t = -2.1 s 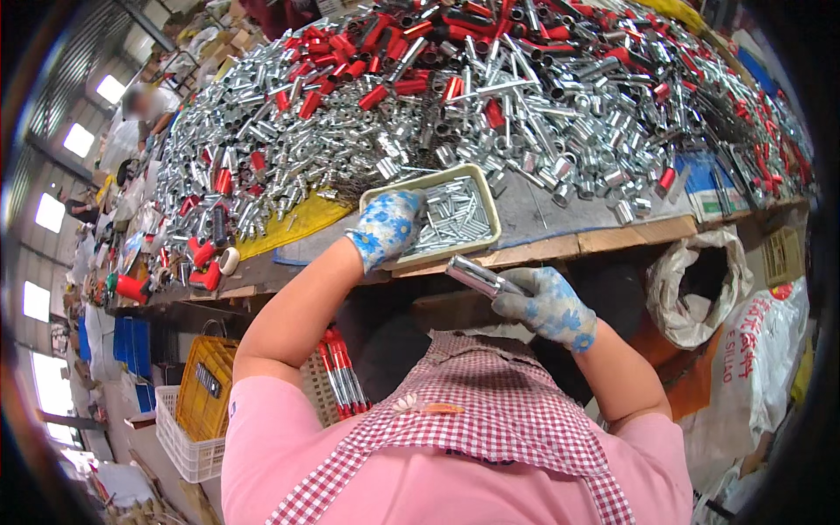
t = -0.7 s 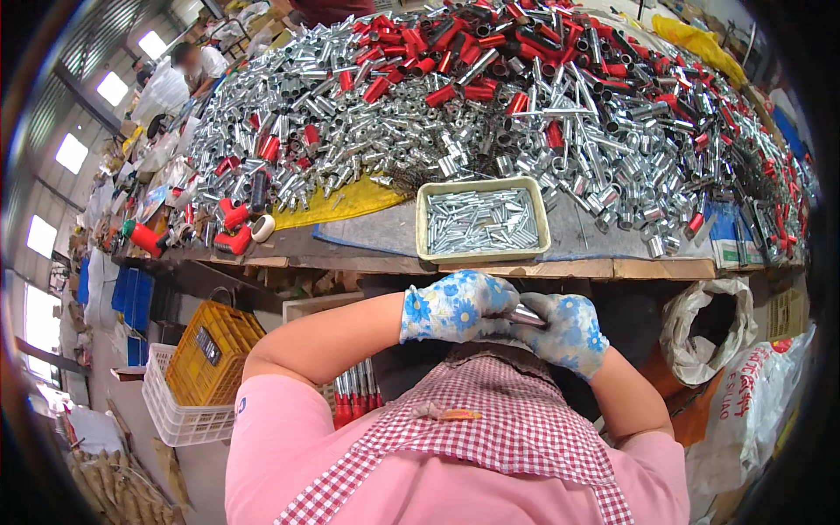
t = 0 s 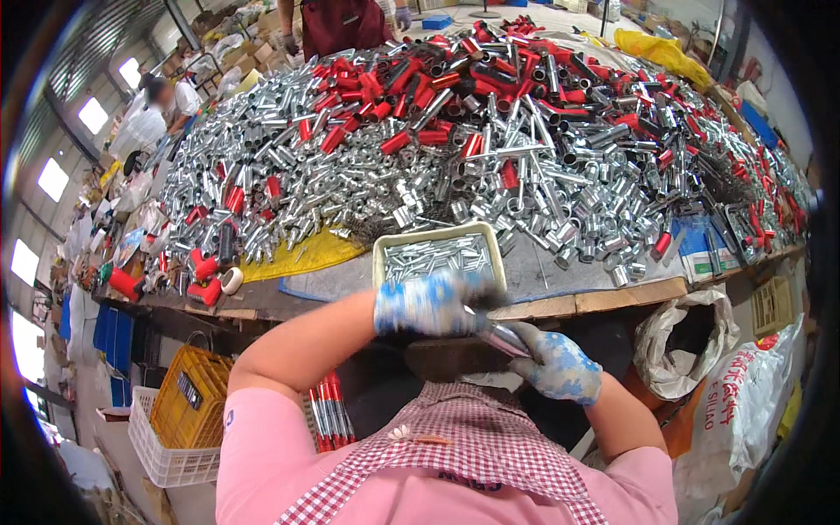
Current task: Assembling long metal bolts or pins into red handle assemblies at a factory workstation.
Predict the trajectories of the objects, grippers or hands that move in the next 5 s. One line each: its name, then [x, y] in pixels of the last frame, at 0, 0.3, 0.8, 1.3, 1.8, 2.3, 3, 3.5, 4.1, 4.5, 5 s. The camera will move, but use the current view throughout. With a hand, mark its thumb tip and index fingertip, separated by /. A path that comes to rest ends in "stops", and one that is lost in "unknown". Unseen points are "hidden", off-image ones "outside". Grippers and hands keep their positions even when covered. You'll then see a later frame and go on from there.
silver metal barrel assembly: [499, 336] [518, 306] [530, 311] [538, 308] [469, 329] [411, 356] [385, 374] [377, 381] hidden hidden hidden
red cylindrical sleeve: [509, 175] [509, 175] [510, 174] [486, 194] [433, 273] [376, 325] [378, 315] [378, 325] [401, 309] [390, 278] [390, 274]
red pistol-grip handle: hidden hidden hidden hidden hidden hidden hidden hidden [477, 74] [477, 74] [456, 85]
left hand: [485, 329]/[499, 302] [529, 216]/[511, 179] [524, 220]/[503, 196] [472, 163]/[475, 180] [438, 238]/[425, 233] [376, 302]/[390, 271] [393, 333]/[408, 333] [403, 344]/[401, 337] [419, 328]/[405, 309] [413, 297]/[406, 291] [418, 294]/[408, 296]
right hand: [512, 368]/[506, 328] [534, 351]/[533, 314] [542, 358]/[542, 321] [559, 353]/[532, 331] [496, 366]/[471, 348] [414, 372]/[404, 361] [428, 196]/[432, 179] [428, 181]/[428, 163] [422, 308]/[402, 292] [446, 135]/[443, 98] [478, 94]/[485, 75]

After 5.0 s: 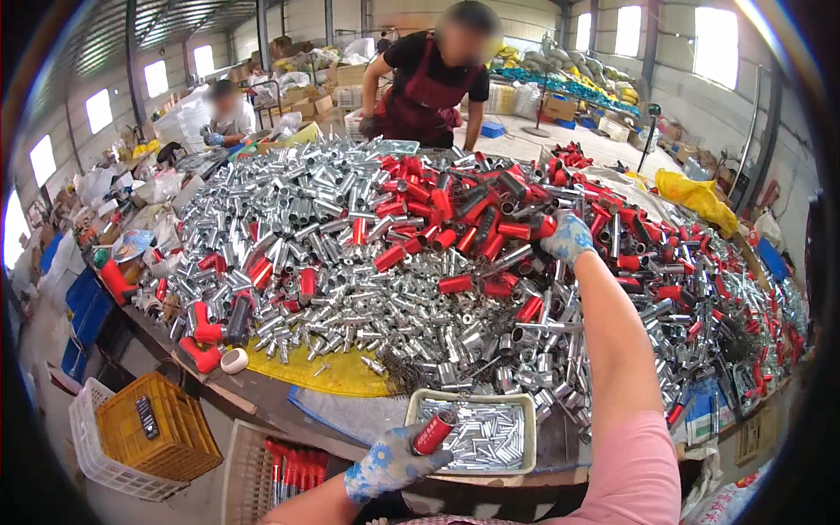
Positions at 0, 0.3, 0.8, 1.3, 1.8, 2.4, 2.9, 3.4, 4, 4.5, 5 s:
silver metal barrel assembly: hidden hidden [399, 464] [397, 472] [395, 485] [392, 503] hidden hidden hidden hidden [421, 466]
red cylindrical sleeve: [432, 434] [429, 423] [429, 411] [424, 412] [448, 474] [472, 512] outside outside outside [441, 516] [402, 510]
red pistol-grip handle: [528, 230] [499, 255] [608, 463] [567, 448] [586, 505] outside outside outside outside outside outside
dark coil spring: [448, 416] [443, 401] [456, 424] [469, 447] [482, 471] [515, 513] hidden hidden hidden hidden hidden
red cylindrical sleeve: [455, 283] [433, 295] [328, 369] stops
left hand: [452, 456]/[437, 451] [445, 446]/[433, 442] [448, 437]/[437, 430] [442, 437]/[430, 433] [435, 488]/[425, 471] [443, 518]/[444, 502] outside outside/[417, 516] outside [413, 524]/[420, 508] [395, 402]/[408, 386]
right hand: [544, 243]/[553, 221] [515, 285]/[512, 257] [598, 447]/[605, 419] [549, 462]/[571, 420] [591, 501]/[570, 461] outside/[549, 495] outside outside outside/[490, 510] outside/[477, 509] outside/[376, 505]

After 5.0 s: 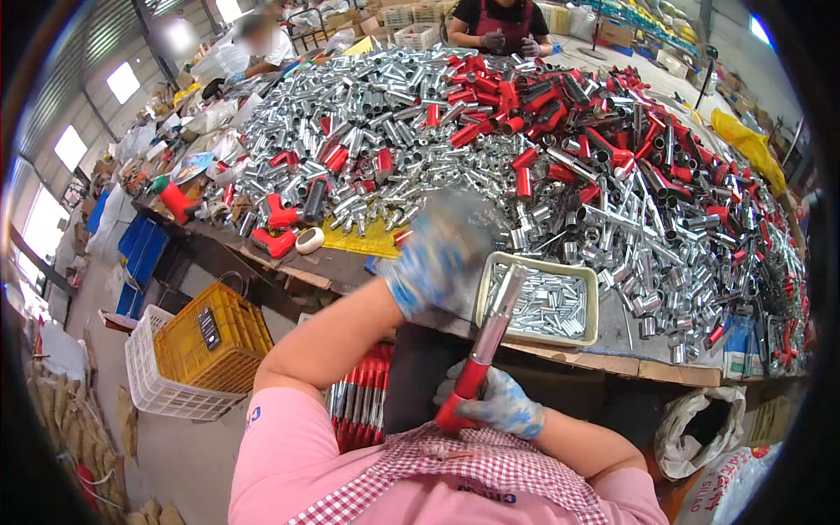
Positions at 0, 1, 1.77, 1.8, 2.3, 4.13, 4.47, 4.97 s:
silver metal barrel assembly: [493, 331] [448, 366] hidden hidden hidden [524, 397] [532, 407] hidden
red cylindrical sleeve: [470, 379] [429, 393] hidden hidden hidden [546, 414] [553, 425] hidden
red pistol-grip handle: [453, 415] [431, 417] [440, 428] [442, 429] [448, 437] [571, 440] [553, 444] hidden
stepped silver nozzle: hidden [474, 319] [526, 357] [533, 361] hidden hidden hidden hidden
short silver cap sleeve: hidden hidden [556, 337] [558, 352] [536, 387] [506, 382] [518, 397] hidden
left hand: [475, 258]/[490, 238] [472, 334]/[478, 319] [516, 384]/[515, 361] [519, 390]/[518, 364] [528, 406]/[533, 380] [531, 411]/[537, 415] [548, 419]/[556, 425] [537, 405]/[542, 406]
right hand: [457, 413]/[444, 377] [482, 392]/[476, 370] [561, 346]/[555, 323] [562, 355]/[556, 331] [544, 397]/[541, 343] [570, 432]/[558, 429] [551, 430]/[547, 429] [521, 390]/[525, 386]

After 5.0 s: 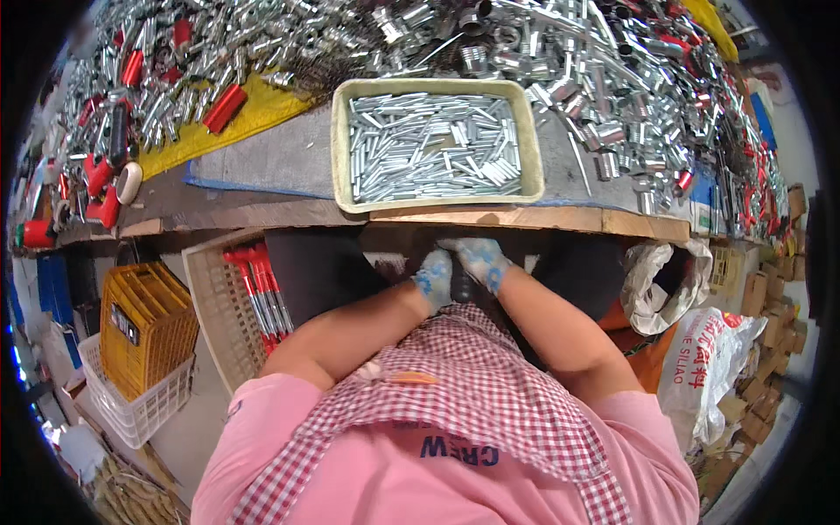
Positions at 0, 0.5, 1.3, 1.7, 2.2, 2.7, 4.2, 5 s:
silver metal barrel assembly: hidden hidden [440, 259] [317, 305] [213, 320] [304, 304] hidden hidden
red cylindrical sleeve: hidden hidden [483, 286] [369, 318] [245, 324] hidden hidden hidden
red pistol-grip handle: hidden hidden [522, 317] [438, 354] [290, 356] hidden hidden hidden
short silver cap sleeve: hidden hidden [402, 235] [272, 297] [183, 316] [308, 277] hidden hidden
left hand: [470, 264]/[476, 262] [462, 284]/[456, 278] [389, 228]/[420, 235] [220, 287]/[250, 292] [227, 313]/[248, 306] [308, 333]/[300, 327] [260, 283]/[254, 271] [247, 113]/[230, 90]
right hand: [445, 251]/[448, 242] [436, 254]/[431, 257] [517, 329]/[490, 297] [455, 293]/[421, 307] [267, 336]/[267, 345] [394, 295]/[390, 280] [555, 144]/[568, 126] outside

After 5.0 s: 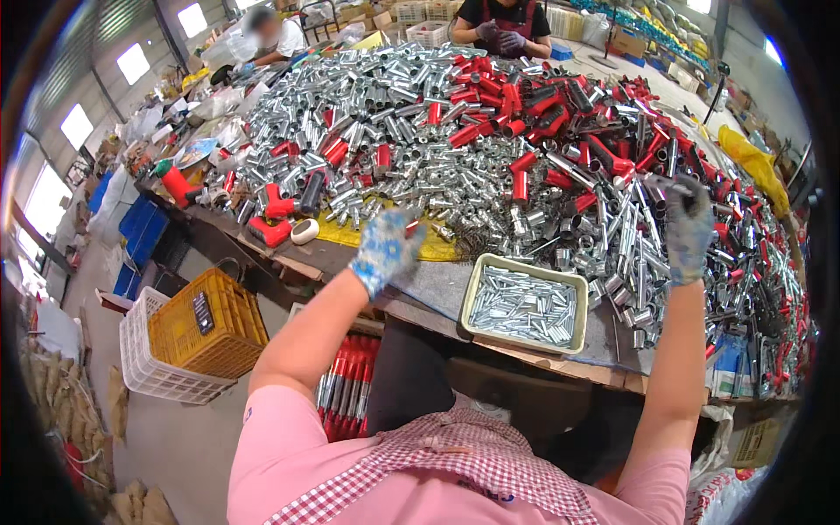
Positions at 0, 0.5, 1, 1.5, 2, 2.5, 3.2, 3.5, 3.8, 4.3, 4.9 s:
red cylindrical sleeve: [411, 228] [450, 230] [543, 253] stops
long silver piston rod: [667, 182] [631, 321] [624, 318] [623, 333] [599, 341] [566, 384] hidden hidden hidden hidden hidden
slotted silver inner tube: hidden hidden hidden hidden [460, 135] [547, 355] [557, 379] [610, 341] [621, 293] [597, 351] [598, 346]
left hand: [424, 239]/[418, 218] [454, 245]/[445, 222] [538, 263]/[544, 242] [453, 110]/[455, 89] [450, 132]/[457, 130] [547, 353]/[544, 321] [563, 392]/[561, 365] [596, 339]/[586, 310] [590, 247]/[569, 226] [552, 319]/[570, 297] [582, 339]/[604, 316]
right hand: [675, 192]/[680, 182] [631, 319]/[643, 308] [647, 322]/[629, 294] [636, 330]/[618, 311] [598, 349]/[589, 339] [564, 387]/[556, 395] [549, 393]/[561, 343] [593, 354]/[606, 306] [619, 319]/[618, 303] [611, 375]/[616, 351] [593, 365]/[606, 327]

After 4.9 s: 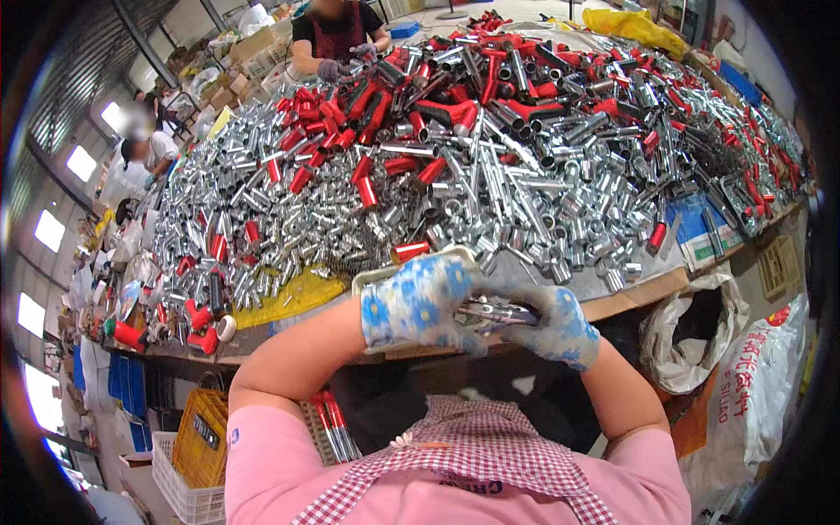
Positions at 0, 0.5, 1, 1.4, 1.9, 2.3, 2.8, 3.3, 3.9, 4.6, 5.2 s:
slotted silver inner tube: [499, 312] [525, 296] [495, 347] [490, 393] [498, 392] [506, 391] hidden hidden [512, 403] [512, 408] [511, 411]
silver outer barrel tube: [407, 150] [409, 227] [411, 324] [428, 391] [453, 394] [447, 385] [460, 402] [483, 364] [460, 392] [462, 405] [442, 404]
small silver pin: hidden hidden hidden hidden hidden hidden hidden hidden [438, 360] [434, 374] [406, 373]
left hand: [474, 317]/[490, 279] [398, 142]/[401, 123] [376, 292]/[378, 292] [394, 369]/[404, 373] [420, 370]/[443, 387] [404, 363]/[432, 372] [440, 376]/[442, 373] [384, 295]/[394, 280] [433, 337]/[428, 346] [425, 361]/[426, 365] [393, 356]/[398, 366]
right hand: [505, 333]/[500, 288] [532, 326]/[539, 295] [508, 371]/[512, 341] [484, 410]/[487, 376] [469, 421]/[469, 368] [493, 415]/[488, 365] [474, 423]/[472, 390] [500, 393]/[506, 367] [502, 416]/[505, 379] [478, 435]/[485, 378] [495, 426]/[500, 397]

